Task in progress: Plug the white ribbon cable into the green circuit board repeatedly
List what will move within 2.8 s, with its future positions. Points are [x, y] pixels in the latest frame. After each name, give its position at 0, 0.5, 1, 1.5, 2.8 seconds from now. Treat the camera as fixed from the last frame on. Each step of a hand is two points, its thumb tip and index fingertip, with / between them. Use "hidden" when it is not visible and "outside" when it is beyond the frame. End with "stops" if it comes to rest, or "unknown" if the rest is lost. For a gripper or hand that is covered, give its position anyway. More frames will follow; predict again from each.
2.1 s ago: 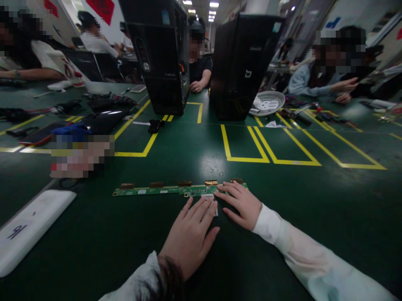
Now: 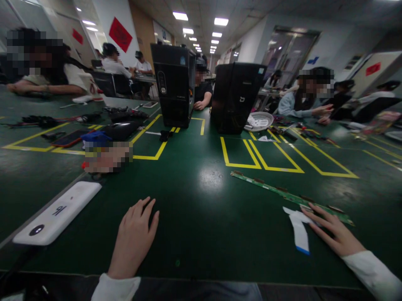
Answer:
long green circuit board: [286, 195] [298, 191] [310, 187] [321, 183] [319, 182]
white ribbon cable: [298, 225] [298, 207] [299, 192] [299, 179] [195, 204]

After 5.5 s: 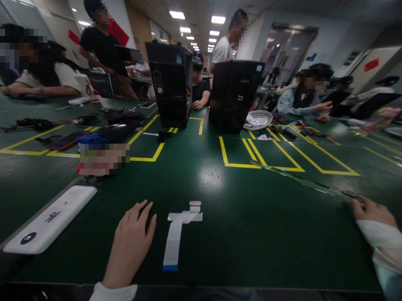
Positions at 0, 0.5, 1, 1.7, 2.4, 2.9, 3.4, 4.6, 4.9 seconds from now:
long green circuit board: [311, 184] [299, 181] [272, 180] [218, 178] [184, 176] [184, 177] [189, 182] stops
white ribbon cable: [177, 230] [177, 230] [177, 230] [177, 230] [177, 230] [177, 230] [177, 230] [201, 202] [201, 201]
left hand: [156, 216]/[151, 203] [156, 217]/[151, 203] [156, 217]/[151, 203] [156, 216]/[151, 203] [156, 217]/[152, 203] [156, 216]/[152, 203] [160, 216]/[159, 202] [215, 217]/[214, 198] [216, 216]/[215, 198]
right hand: [353, 201]/[358, 199] [343, 197]/[345, 192] unknown

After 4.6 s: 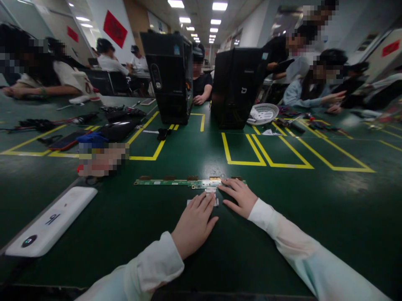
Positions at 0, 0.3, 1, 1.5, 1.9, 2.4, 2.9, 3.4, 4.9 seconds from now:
long green circuit board: [191, 182] [191, 182] [190, 183] [190, 183] [190, 183] [192, 184] [192, 185] [190, 186] [328, 206]
white ribbon cable: [202, 201] [202, 201] [202, 201] [203, 201] [203, 201] [198, 215] [198, 215] [197, 213] [299, 207]
left hand: [217, 218]/[216, 198] [218, 217]/[217, 198] [220, 218]/[217, 198] [219, 216]/[217, 197] [218, 215]/[217, 197] [205, 206]/[206, 191] [154, 226]/[153, 207] [156, 217]/[154, 201] [156, 217]/[152, 201]
right hand: [223, 200]/[218, 187] [223, 200]/[218, 187] [223, 201]/[217, 187] [224, 201]/[218, 187] [224, 202]/[218, 187] [224, 201]/[217, 187] [224, 200]/[218, 187] [213, 210]/[206, 195] [320, 225]/[321, 213]

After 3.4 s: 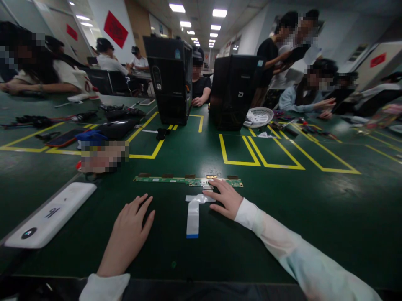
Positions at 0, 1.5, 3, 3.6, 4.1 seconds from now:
long green circuit board: [188, 181] [317, 204] [321, 179] stops
white ribbon cable: [194, 209] [291, 205] [289, 179] [206, 195] [175, 214]
right hand: [210, 207]/[203, 192] [310, 222]/[311, 212] [299, 187]/[303, 186] [226, 198]/[219, 187] [197, 218]/[189, 201]

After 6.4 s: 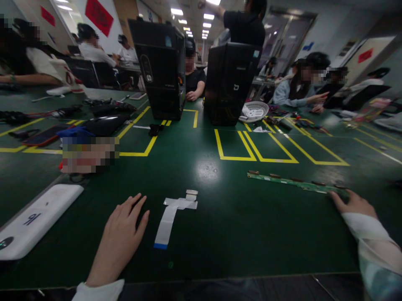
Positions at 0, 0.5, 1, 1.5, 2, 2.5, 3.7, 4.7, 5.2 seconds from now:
long green circuit board: [299, 185] [284, 183] [251, 185] [216, 179] [195, 179] [197, 178] [185, 179] stops
white ribbon cable: [170, 214] [170, 214] [170, 214] [170, 214] [170, 214] [170, 214] [170, 214] [200, 200] [200, 196]
left hand: [148, 213]/[145, 197] [148, 213]/[144, 197] [148, 213]/[144, 197] [149, 213]/[145, 197] [149, 213]/[145, 197] [148, 213]/[145, 197] [151, 213]/[149, 196] [206, 217]/[206, 199] [210, 210]/[210, 194]

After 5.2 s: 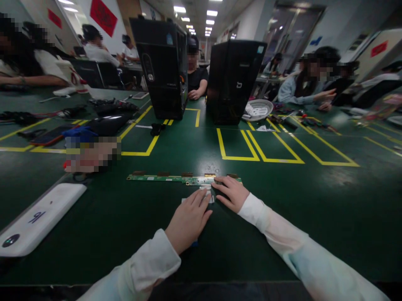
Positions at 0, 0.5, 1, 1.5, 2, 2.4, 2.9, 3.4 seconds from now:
white ribbon cable: [201, 196] [199, 196] [200, 196] [199, 196] [199, 195] [191, 210] stops
left hand: [211, 211]/[212, 195] [210, 210]/[211, 194] [210, 212]/[211, 195] [210, 209]/[211, 194] [210, 207]/[212, 193] [190, 203]/[190, 189] [156, 216]/[154, 200] [158, 214]/[155, 198]
right hand: [216, 197]/[211, 186] [217, 197]/[211, 186] [217, 197]/[211, 186] [217, 198]/[211, 185] [217, 198]/[211, 186] [217, 197]/[211, 185] [217, 198]/[210, 186] [207, 207]/[201, 190]

